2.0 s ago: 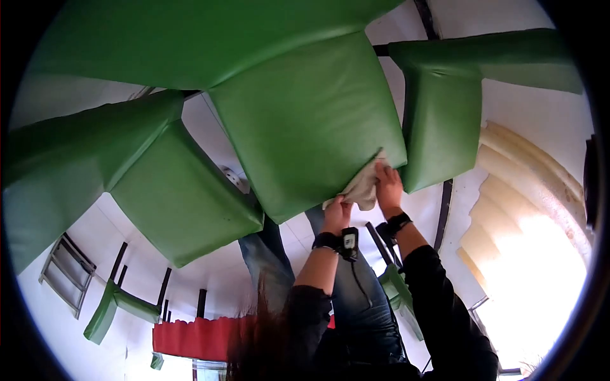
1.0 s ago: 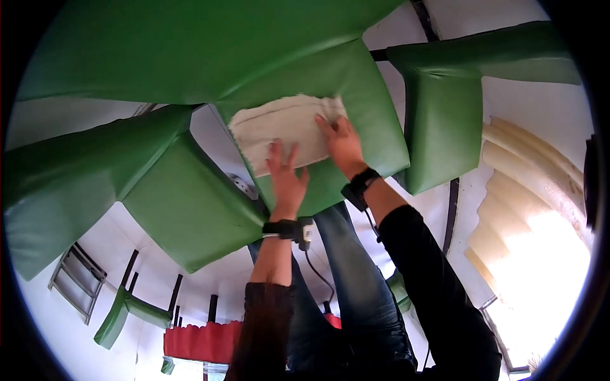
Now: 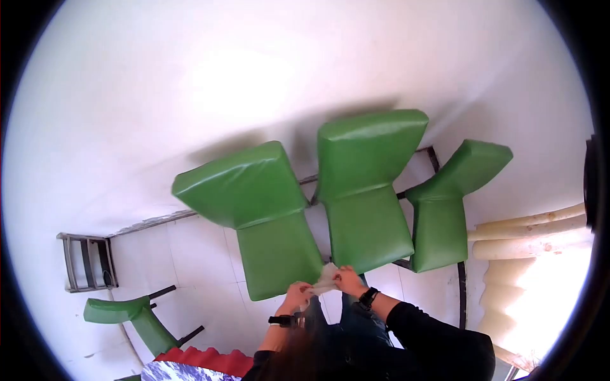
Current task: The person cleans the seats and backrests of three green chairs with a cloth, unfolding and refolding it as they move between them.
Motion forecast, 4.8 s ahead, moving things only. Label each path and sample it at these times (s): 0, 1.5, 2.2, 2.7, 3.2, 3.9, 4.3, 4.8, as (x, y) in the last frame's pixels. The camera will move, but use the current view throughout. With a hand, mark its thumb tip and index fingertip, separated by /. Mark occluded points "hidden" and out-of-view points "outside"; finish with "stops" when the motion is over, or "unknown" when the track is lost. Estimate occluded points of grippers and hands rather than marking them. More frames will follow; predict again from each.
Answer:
beige cleaning cloth: (325, 279) (355, 127) (366, 119) (383, 118) (339, 159) (405, 121) (400, 122) (411, 120)
left hand: (312, 295)/(312, 288) (352, 152)/(349, 135) (363, 137)/(358, 118) (377, 131)/(373, 115) (330, 167)/(331, 158) (375, 131)/(379, 121) (390, 150)/(390, 133) (403, 133)/(405, 114)
right hand: (336, 280)/(334, 278) (382, 131)/(377, 122) (378, 129)/(372, 113) (400, 125)/(394, 109) (374, 176)/(366, 167) (430, 118)/(433, 114) (420, 147)/(422, 133) (421, 119)/(420, 113)

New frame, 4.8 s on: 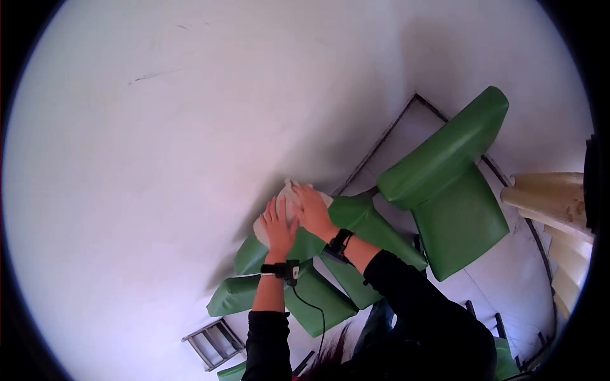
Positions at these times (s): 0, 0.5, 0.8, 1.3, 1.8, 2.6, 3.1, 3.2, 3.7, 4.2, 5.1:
beige cleaning cloth: (289, 207) (306, 205) (309, 204) (336, 199) (327, 198) (361, 228) (366, 266) (367, 264) (349, 240) (339, 252) (369, 256)
left hand: (297, 220)/(283, 199) (313, 199)/(307, 192) (312, 203)/(306, 194) (345, 209)/(343, 200) (343, 204)/(338, 197) (356, 246)/(358, 233) (364, 280)/(363, 267) (368, 280)/(368, 269) (351, 255)/(345, 243) (341, 267)/(340, 254) (368, 274)/(372, 264)
right hand: (293, 204)/(293, 189) (323, 200)/(318, 193) (326, 201)/(321, 196) (349, 203)/(347, 194) (342, 207)/(340, 195) (370, 230)/(369, 214) (382, 276)/(375, 265) (381, 273)/(377, 260) (355, 245)/(354, 230) (348, 261)/(343, 249) (379, 262)/(374, 250)

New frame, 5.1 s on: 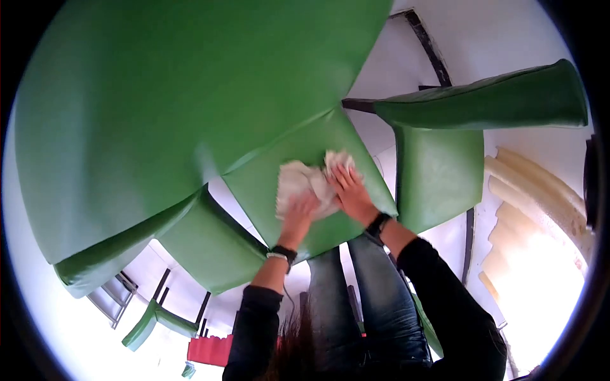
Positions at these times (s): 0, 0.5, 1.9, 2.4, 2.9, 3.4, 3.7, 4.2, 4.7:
beige cleaning cloth: (315, 186) (311, 214) (280, 206) (333, 214) (313, 184) (342, 167) (362, 210) (439, 192) (434, 187)
left hand: (307, 214)/(317, 199) (306, 238)/(311, 221) (287, 235)/(272, 215) (324, 243)/(332, 226) (309, 210)/(313, 192) (348, 198)/(351, 176) (358, 232)/(365, 217) (429, 217)/(431, 203) (422, 213)/(429, 196)
right hand: (335, 198)/(330, 177) (330, 226)/(323, 206) (303, 212)/(287, 196) (349, 225)/(346, 203) (327, 197)/(335, 176) (367, 176)/(376, 167) (391, 216)/(393, 206) (463, 199)/(461, 194) (443, 202)/(448, 184)

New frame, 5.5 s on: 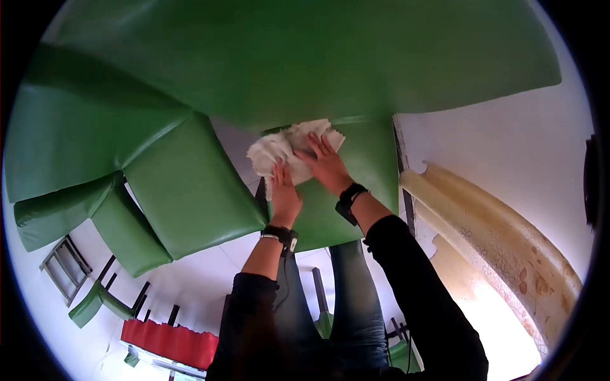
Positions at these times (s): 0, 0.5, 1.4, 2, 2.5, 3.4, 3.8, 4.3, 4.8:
beige cleaning cloth: (294, 150) (371, 135) (297, 148) (367, 135) (375, 208) (302, 183) (303, 224) (289, 156) (301, 234)
left hand: (294, 189)/(288, 164) (357, 154)/(362, 127) (286, 180)/(277, 157) (358, 158)/(362, 137) (366, 229)/(375, 215) (286, 211)/(285, 191) (294, 251)/(292, 229) (281, 181)/(265, 161) (291, 251)/(275, 234)
right hand: (311, 165)/(299, 150) (384, 148)/(387, 125) (298, 174)/(289, 153) (375, 147)/(384, 124) (384, 221)/(394, 203) (311, 212)/(306, 193) (322, 240)/(314, 227) (296, 167)/(286, 150) (315, 250)/(306, 236)

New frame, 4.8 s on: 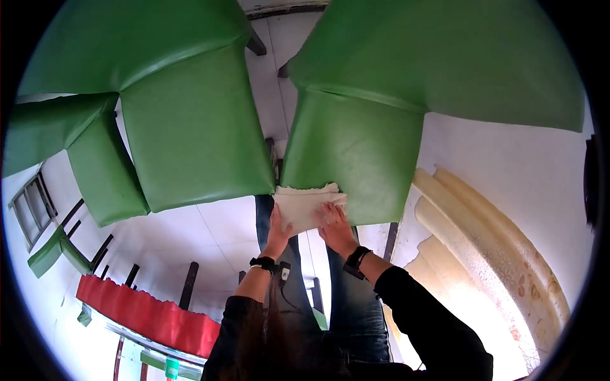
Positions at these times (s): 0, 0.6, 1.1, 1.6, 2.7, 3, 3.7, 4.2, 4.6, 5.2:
beige cleaning cloth: (308, 207) (330, 161) (365, 170) (382, 172) (304, 215) (340, 219) (378, 167) (399, 140) (396, 162) (358, 218)
left hand: (292, 224)/(279, 201) (317, 192)/(316, 166) (353, 194)/(356, 172) (367, 201)/(372, 178) (304, 225)/(303, 215) (350, 234)/(351, 226) (367, 210)/(378, 188) (381, 166)/(392, 148) (389, 190)/(399, 169) (344, 233)/(356, 220)
right hand: (320, 227)/(314, 209) (347, 183)/(345, 162) (379, 197)/(383, 176) (389, 194)/(394, 173) (322, 223)/(318, 219) (357, 225)/(356, 220) (382, 186)/(406, 174) (400, 154)/(424, 144) (405, 181)/(400, 180) (356, 234)/(353, 226)

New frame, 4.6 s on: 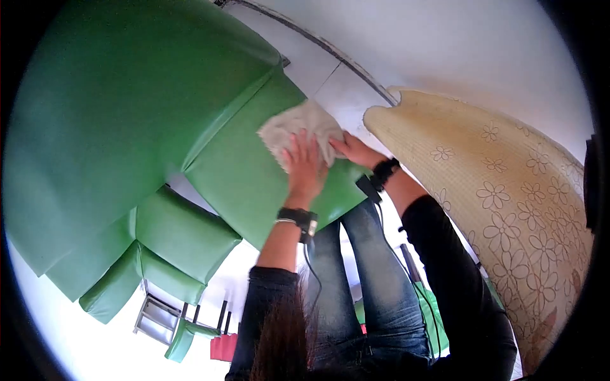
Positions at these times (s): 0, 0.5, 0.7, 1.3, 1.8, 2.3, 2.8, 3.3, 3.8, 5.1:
beige cleaning cloth: (303, 133) (329, 207) (293, 224) (332, 208) (294, 347) outside hidden (22, 237) (25, 152) hidden
left hand: (324, 165)/(313, 137) (321, 232)/(324, 213) (288, 246)/(285, 230) (328, 231)/(326, 230) (264, 359)/(280, 345) outside unknown
right hand: (329, 145)/(339, 138) (341, 221)/(331, 217) (304, 245)/(298, 237) (353, 214)/(351, 205) (317, 341)/(303, 334) outside unknown

